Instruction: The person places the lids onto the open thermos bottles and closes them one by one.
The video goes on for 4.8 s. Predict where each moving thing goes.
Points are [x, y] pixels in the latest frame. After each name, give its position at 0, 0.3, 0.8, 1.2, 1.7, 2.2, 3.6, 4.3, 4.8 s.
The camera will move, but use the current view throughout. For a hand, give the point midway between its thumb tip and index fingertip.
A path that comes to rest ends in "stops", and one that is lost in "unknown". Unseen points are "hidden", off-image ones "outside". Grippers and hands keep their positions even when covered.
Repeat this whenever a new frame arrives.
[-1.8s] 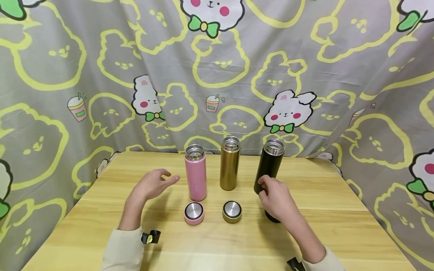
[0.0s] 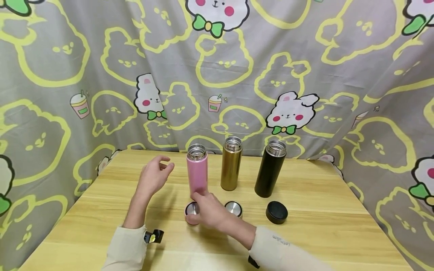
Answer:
pink thermos lid: [193, 212] [192, 212] [192, 212] [194, 209] [203, 203] [213, 199] [220, 199] [225, 195] [230, 190]
pink thermos bottle: [197, 174] [197, 174] [197, 174] [197, 174] [197, 174] [197, 174] [198, 175] [201, 179] [204, 182]
left hand: [171, 162] [172, 164] [173, 164] [173, 163] [176, 164] [186, 166] [198, 168] [201, 173] [204, 176]
right hand: [188, 210] [188, 215] [188, 216] [189, 210] [197, 206] [209, 201] [215, 200] [221, 195] [225, 191]

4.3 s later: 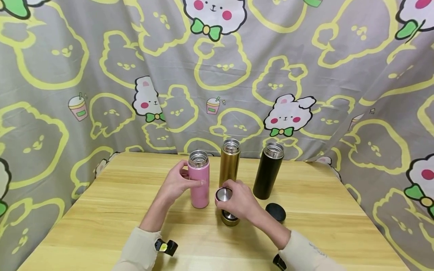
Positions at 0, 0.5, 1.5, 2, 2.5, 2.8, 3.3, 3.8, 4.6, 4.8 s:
pink thermos lid: [224, 196] [228, 192] [228, 175] [226, 159] [222, 148] [213, 148] [205, 150] [202, 153] [202, 157] [202, 157]
right hand: [220, 197] [223, 193] [222, 175] [220, 160] [216, 149] [208, 149] [200, 150] [197, 153] [196, 157] [196, 157]

